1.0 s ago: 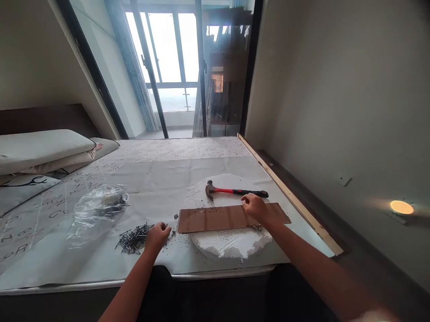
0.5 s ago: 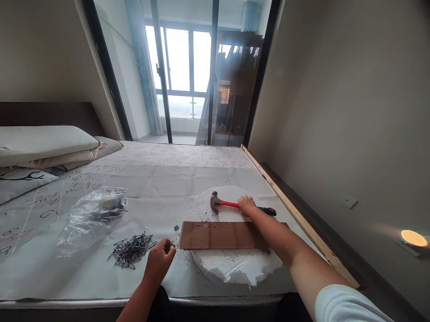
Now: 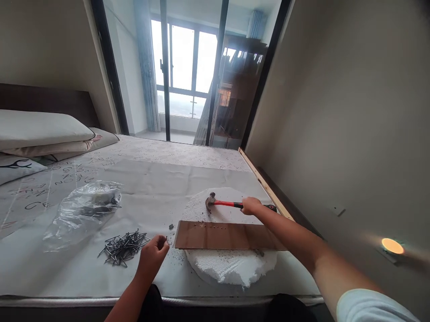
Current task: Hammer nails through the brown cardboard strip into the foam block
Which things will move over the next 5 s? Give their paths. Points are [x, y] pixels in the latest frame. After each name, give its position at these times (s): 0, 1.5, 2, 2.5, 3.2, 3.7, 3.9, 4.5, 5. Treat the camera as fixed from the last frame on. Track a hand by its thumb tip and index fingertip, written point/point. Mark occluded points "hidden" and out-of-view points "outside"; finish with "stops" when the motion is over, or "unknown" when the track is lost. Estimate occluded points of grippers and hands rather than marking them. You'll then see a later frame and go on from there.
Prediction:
claw hammer with red and black handle: [236, 205] [285, 261] [264, 262] [243, 263] [227, 257] [225, 253] [223, 256] [225, 254] [223, 259]
small dark nail: [166, 240] [184, 234] [195, 230] [197, 231] stops
left hand: [168, 242]/[167, 244] [186, 233]/[185, 236] [197, 230]/[199, 229] [197, 231]/[200, 231] [196, 233]/[200, 233] [195, 233]/[199, 235] stops
right hand: [243, 210]/[244, 206] outside/[289, 315] unknown

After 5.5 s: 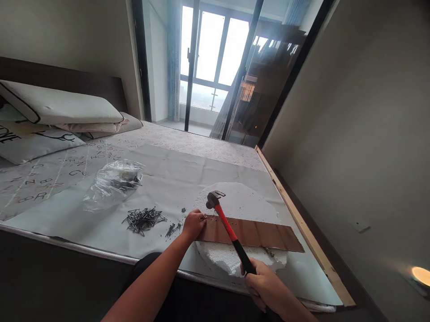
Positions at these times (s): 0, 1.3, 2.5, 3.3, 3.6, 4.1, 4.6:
claw hammer with red and black handle: [234, 238] [251, 258] [249, 252] [244, 238] [242, 239] [241, 238] [233, 245]
left hand: [204, 221]/[208, 223] [175, 221]/[173, 223] [212, 216]/[214, 217] [210, 218]/[213, 221] stops
right hand: [246, 281]/[240, 273] [263, 313]/[262, 308] [265, 307]/[260, 299] [252, 286]/[247, 278] [252, 285]/[248, 277] [248, 283]/[245, 279] [249, 289]/[244, 280]

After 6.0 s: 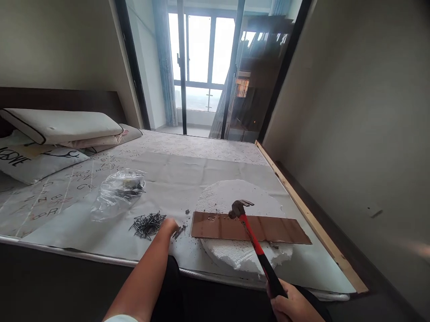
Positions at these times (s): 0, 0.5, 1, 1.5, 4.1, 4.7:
claw hammer with red and black handle: [259, 250] [258, 250] [255, 249] [248, 243] [253, 251] [256, 245]
left hand: [178, 223]/[179, 222] [215, 213]/[217, 214] [216, 215]/[219, 215] [217, 216]/[219, 218] [185, 216]/[181, 219] [219, 216]/[222, 217]
right hand: [272, 302]/[271, 301] [274, 306]/[272, 301] [274, 304]/[271, 299] [261, 290]/[259, 285] [268, 304]/[266, 300] [269, 294]/[269, 290]

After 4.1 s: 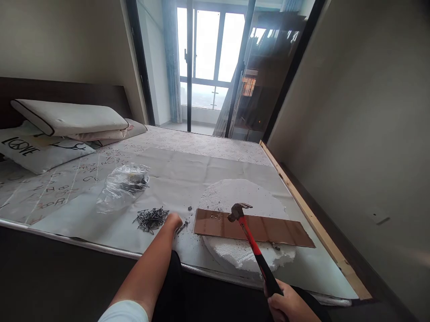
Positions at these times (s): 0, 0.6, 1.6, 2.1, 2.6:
claw hammer with red and black handle: [256, 250] [259, 245] [252, 236] [248, 236] [248, 236]
left hand: [188, 212]/[184, 215] [222, 214]/[225, 215] [221, 215]/[224, 216] stops
right hand: [270, 303]/[268, 299] [271, 293]/[271, 289] [265, 283]/[261, 277] [261, 277]/[258, 273] [263, 281]/[257, 274]

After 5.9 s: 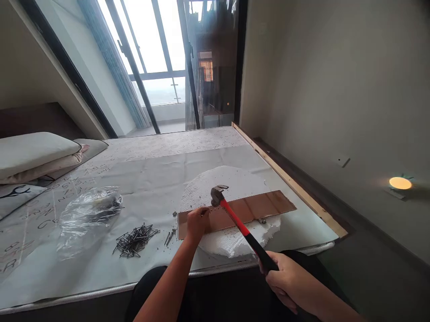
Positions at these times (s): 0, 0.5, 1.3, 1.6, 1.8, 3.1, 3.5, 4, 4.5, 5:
claw hammer with red and black handle: [245, 231] [245, 233] [234, 229] [233, 234] [235, 226] hidden hidden hidden [254, 235] [253, 235]
small dark nail: hidden hidden hidden hidden hidden hidden [163, 219] [211, 210] stops
left hand: [208, 210]/[211, 210] [209, 212]/[211, 211] [208, 214]/[212, 215] [208, 216]/[212, 216] [207, 216]/[212, 217] [170, 244]/[168, 240] [166, 225]/[167, 221] [211, 211]/[213, 214] stops
right hand: [270, 282]/[260, 272] [270, 284]/[262, 275] [255, 268]/[253, 264] [253, 271]/[253, 267] [253, 272]/[252, 267] unknown

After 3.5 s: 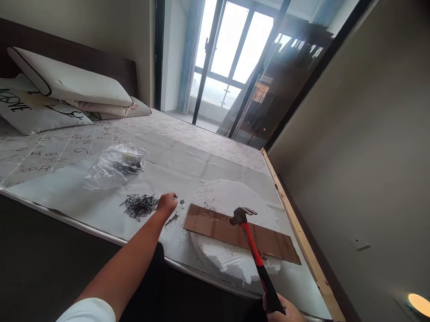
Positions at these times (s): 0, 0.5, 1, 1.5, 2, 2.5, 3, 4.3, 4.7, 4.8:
claw hammer with red and black handle: hidden hidden [262, 258] [262, 258] [252, 247] [255, 242] [246, 252] [257, 255] [261, 256] [263, 257]
small dark nail: [176, 198] [223, 213] [223, 214] [224, 215] [223, 215] [222, 215] [221, 217] hidden hidden hidden
left hand: [177, 204]/[178, 201] [223, 215]/[223, 218] [224, 215]/[224, 217] [225, 216]/[224, 218] [224, 216]/[224, 220] [224, 218]/[224, 221] [221, 219]/[222, 223] unknown

